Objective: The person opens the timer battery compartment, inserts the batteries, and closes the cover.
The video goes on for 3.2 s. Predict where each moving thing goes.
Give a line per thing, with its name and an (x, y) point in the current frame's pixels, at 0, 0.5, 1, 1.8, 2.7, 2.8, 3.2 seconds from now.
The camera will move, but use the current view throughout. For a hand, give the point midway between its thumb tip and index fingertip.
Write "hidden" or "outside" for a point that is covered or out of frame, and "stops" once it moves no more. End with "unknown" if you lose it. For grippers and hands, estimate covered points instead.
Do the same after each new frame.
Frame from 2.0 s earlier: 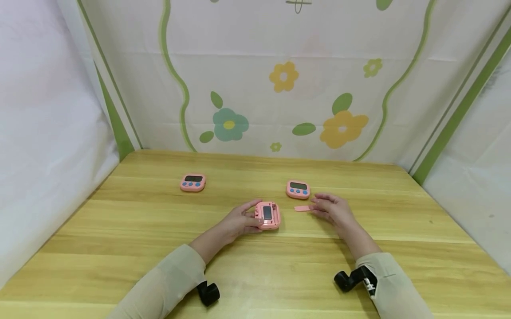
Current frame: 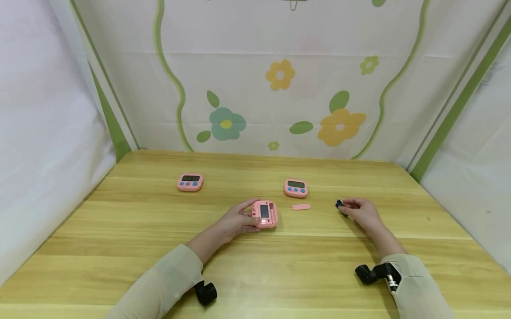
black AAA battery: (342, 206) (341, 206) (343, 205) (347, 202) (332, 194) (329, 194) (313, 196)
right hand: (344, 206) (344, 208) (345, 207) (350, 202) (333, 195) (329, 195) (315, 194)

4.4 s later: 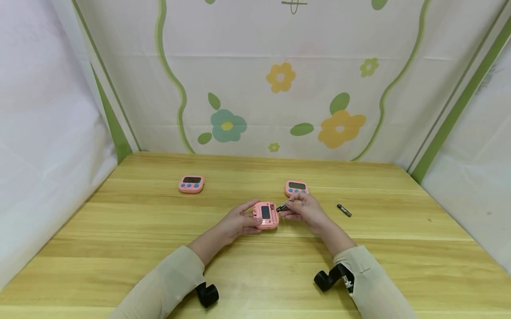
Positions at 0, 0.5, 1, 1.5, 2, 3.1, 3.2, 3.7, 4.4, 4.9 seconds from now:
right hand: (288, 204) (285, 206) (280, 207) (280, 205) (277, 211) (273, 210) stops

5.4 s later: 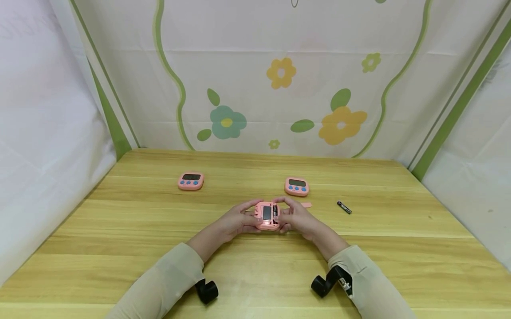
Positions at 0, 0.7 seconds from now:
right hand: (274, 212) (286, 204)

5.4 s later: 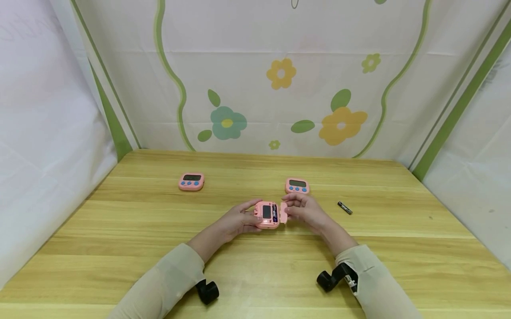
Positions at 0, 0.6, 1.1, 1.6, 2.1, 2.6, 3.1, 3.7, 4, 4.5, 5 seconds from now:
pink battery cover: hidden (280, 213) (278, 214) (278, 215) (277, 215) (276, 214) (276, 214) (276, 213) (276, 212) (278, 206) (276, 203)

